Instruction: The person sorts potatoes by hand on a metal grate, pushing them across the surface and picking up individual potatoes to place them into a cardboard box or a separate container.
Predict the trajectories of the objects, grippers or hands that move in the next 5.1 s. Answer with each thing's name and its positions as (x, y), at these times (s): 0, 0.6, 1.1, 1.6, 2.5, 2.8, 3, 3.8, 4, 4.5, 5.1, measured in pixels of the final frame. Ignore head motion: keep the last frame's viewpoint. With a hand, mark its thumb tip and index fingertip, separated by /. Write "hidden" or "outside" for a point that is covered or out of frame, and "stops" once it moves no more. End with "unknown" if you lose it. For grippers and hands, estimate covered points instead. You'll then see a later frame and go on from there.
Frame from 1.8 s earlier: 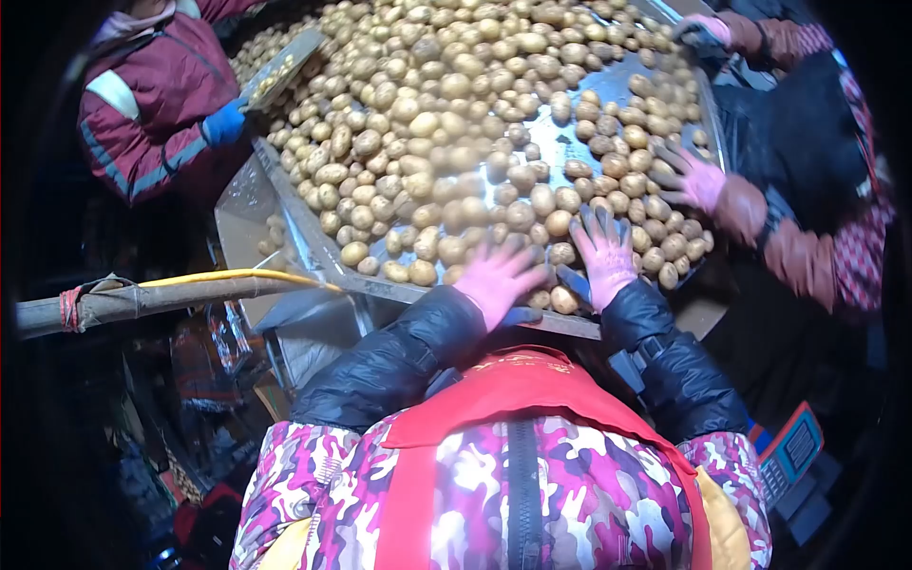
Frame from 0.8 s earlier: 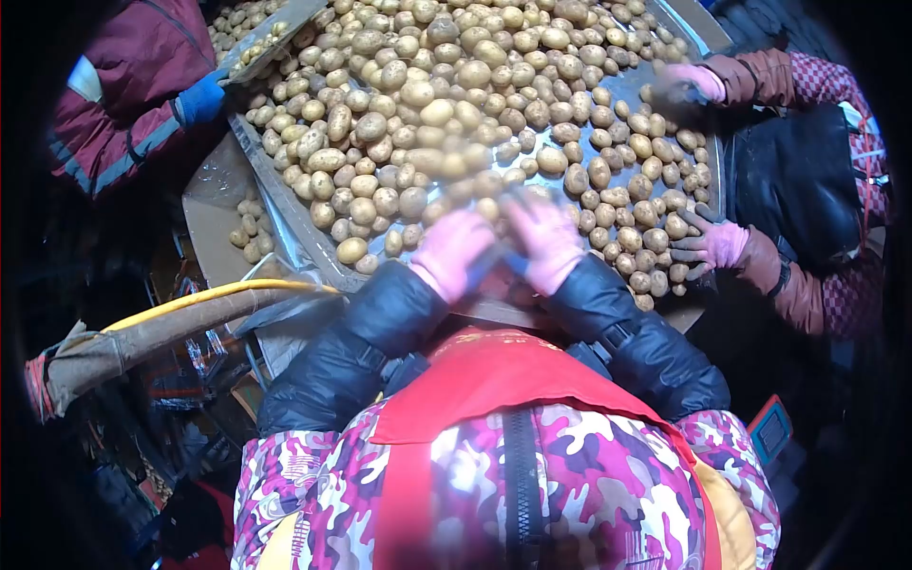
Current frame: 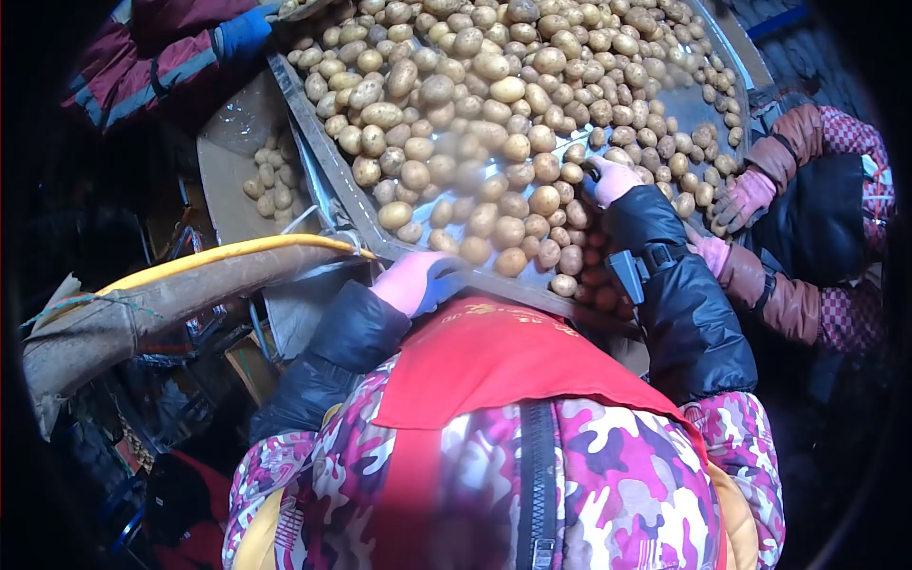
handful of small potatoes: hidden hidden hidden (386, 317) (460, 315) (472, 289) (461, 270) (458, 247) (468, 245) (457, 258) (485, 253)
left hand: (464, 279)/(464, 273) (452, 238)/(449, 225) (481, 226)/(475, 221) (361, 284)/(399, 296) (448, 286)/(470, 277) (460, 257)/(491, 257) (437, 224)/(483, 225) (431, 203)/(478, 196) (443, 205)/(482, 198) (424, 222)/(471, 216) (473, 211)/(507, 223)
right hand: (585, 180)/(587, 167) (472, 162)/(454, 141) (560, 171)/(555, 177) (435, 201)/(438, 195) (461, 265)/(457, 230) (497, 214)/(486, 170) (552, 222)/(540, 192) (529, 135)/(528, 132) (486, 191)/(472, 171) (473, 168)/(467, 150) (561, 126)/(556, 112)

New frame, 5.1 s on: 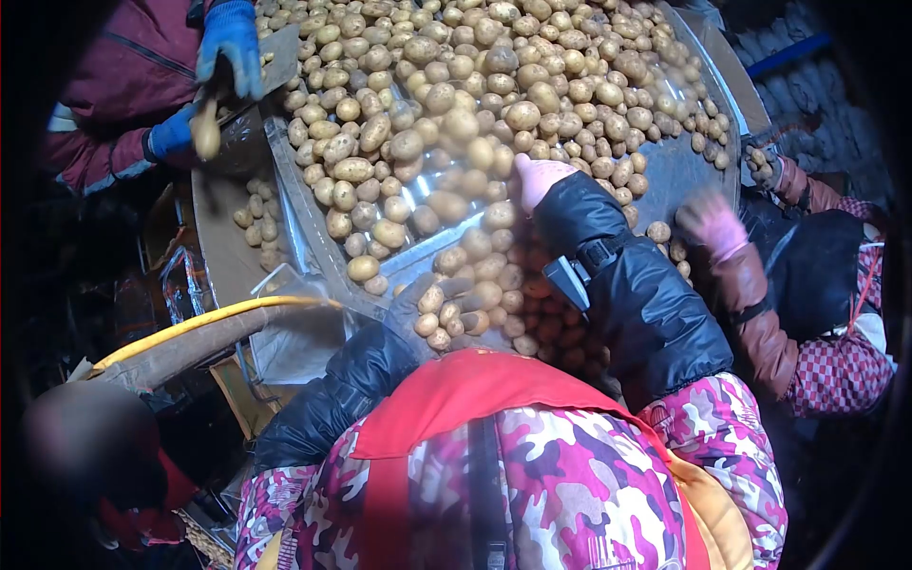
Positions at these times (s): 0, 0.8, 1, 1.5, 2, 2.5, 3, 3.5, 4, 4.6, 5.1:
handful of small potatoes: (439, 316) (437, 306) (438, 307) (435, 312) (412, 320) (360, 367) hidden hidden hidden hidden hidden
left hand: (429, 276)/(464, 287) (434, 272)/(457, 270) (424, 263)/(459, 275) (429, 274)/(457, 279) (379, 280)/(425, 268) (326, 335)/(369, 337) (296, 348)/(316, 347) (426, 165)/(405, 128) (505, 291)/(522, 267) (441, 132)/(424, 91) (493, 254)/(501, 212)
right hand: (528, 188)/(525, 172) (515, 160)/(515, 139) (526, 168)/(528, 149) (541, 162)/(534, 149) (515, 162)/(516, 146) (372, 326)/(371, 322) (370, 341)/(354, 317) (584, 266)/(601, 235) (547, 243)/(558, 201) (585, 138)/(594, 107) (559, 260)/(576, 223)

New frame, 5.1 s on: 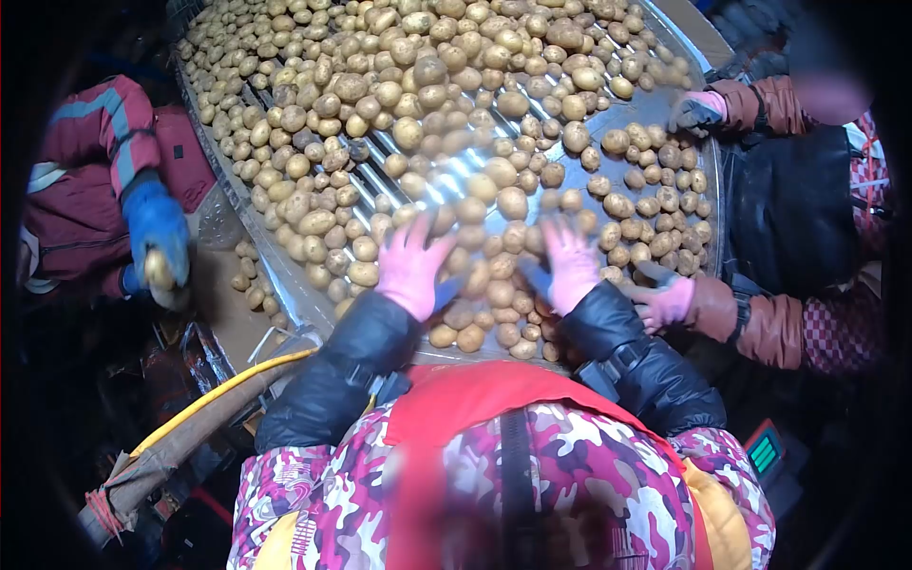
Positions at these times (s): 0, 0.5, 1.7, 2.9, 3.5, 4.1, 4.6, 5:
handful of small potatoes: hidden hidden (461, 289) (468, 289) (465, 293) (462, 281) (444, 293) (443, 310)
left hand: (458, 273)/(455, 232) (424, 308)/(425, 271) (475, 267)/(490, 262) (458, 270)/(483, 271) (472, 305)/(487, 282) (460, 273)/(488, 260) (429, 265)/(467, 268) (420, 285)/(456, 284)
right hand: (531, 261)/(540, 218) (545, 160)/(534, 138) (595, 105)/(593, 83) (572, 101)/(571, 78) (590, 119)/(583, 85) (565, 114)/(568, 88) (466, 112)/(459, 96) (465, 116)/(470, 104)

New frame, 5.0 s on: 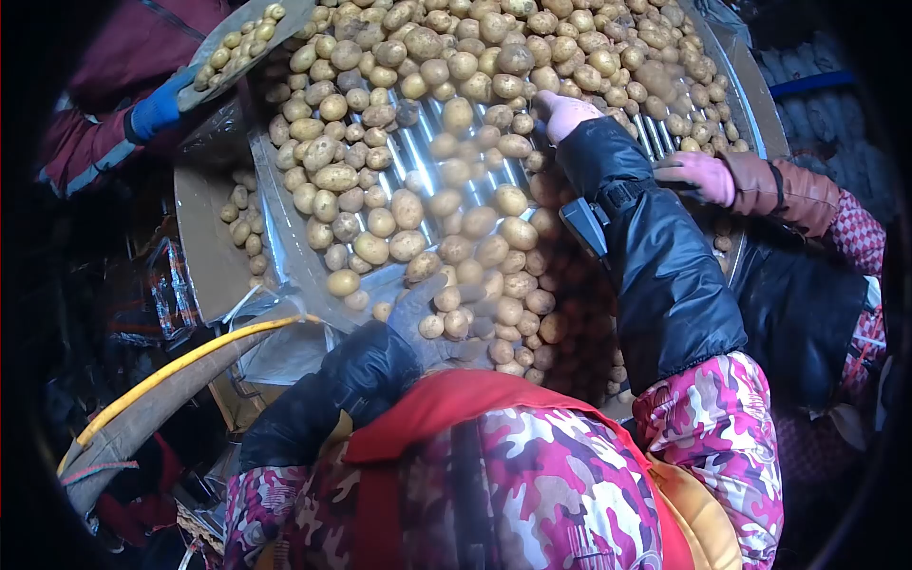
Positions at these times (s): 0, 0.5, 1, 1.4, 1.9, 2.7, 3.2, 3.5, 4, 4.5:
handful of small potatoes: (447, 313) (439, 286) (426, 305) (416, 322) (391, 336) (295, 396) hidden hidden hidden hidden
left hand: (431, 280)/(468, 289) (422, 261)/(459, 249) (397, 275)/(426, 266) (391, 281)/(427, 274) (359, 296)/(390, 296) (275, 380)/(282, 393) (355, 357)/(353, 332) (375, 215)/(339, 179) (415, 225)/(378, 184) (424, 324)/(426, 278)
right hand: (535, 120)/(542, 109) (471, 304)/(461, 258) (485, 165)/(480, 150) (493, 175)/(483, 160) (469, 148)/(452, 153) (303, 380)/(305, 357) (456, 327)/(436, 293) (525, 302)/(540, 261) (545, 322)/(555, 289) (463, 281)/(481, 239)

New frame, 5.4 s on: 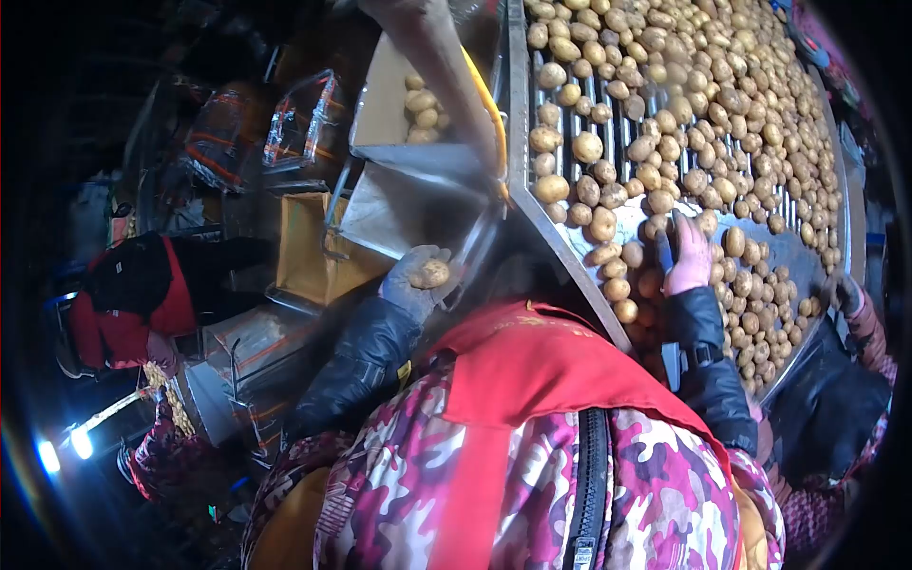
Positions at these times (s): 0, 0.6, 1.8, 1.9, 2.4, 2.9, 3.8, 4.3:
left hand: (421, 251)/(431, 250) (513, 218)/(524, 216) (532, 257)/(540, 240) (452, 193)/(452, 181) (592, 246)/(613, 224) (655, 196)/(634, 149) (608, 266)/(640, 237) (585, 179)/(588, 155)
right hand: (660, 237)/(677, 211) (649, 268)/(654, 239) (637, 268)/(649, 236) (631, 262)/(642, 230) (638, 292)/(638, 267) (642, 386)/(668, 364) (660, 227)/(701, 207) (665, 92)/(662, 84)

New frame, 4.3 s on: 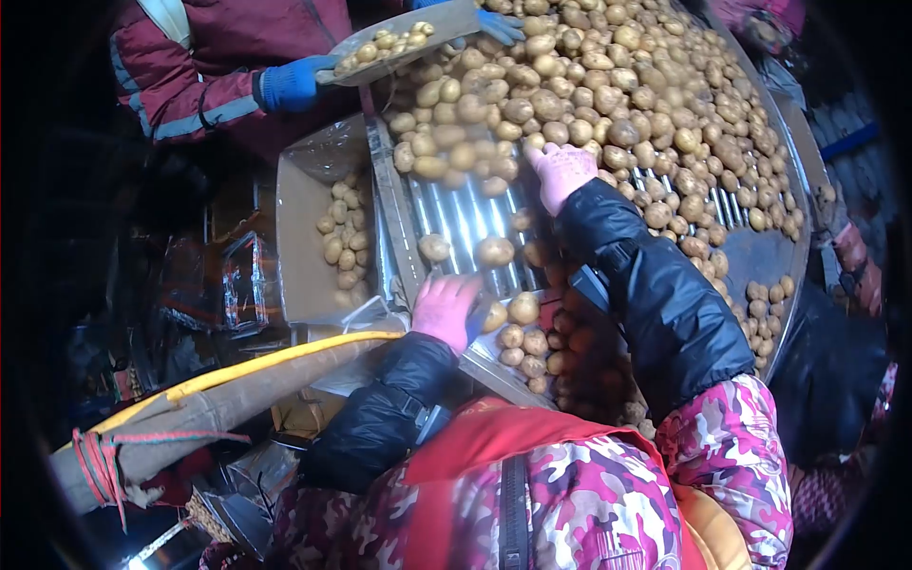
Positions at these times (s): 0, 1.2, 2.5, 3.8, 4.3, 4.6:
left hand: (481, 306)/(479, 279) (473, 309)/(476, 283) (483, 295)/(479, 279) (494, 321)/(493, 299) stops
right hand: (542, 169)/(538, 160) (483, 180)/(482, 176) (653, 467)/(648, 477) (574, 131)/(588, 97) (555, 310)/(555, 262) (674, 261)/(697, 233)

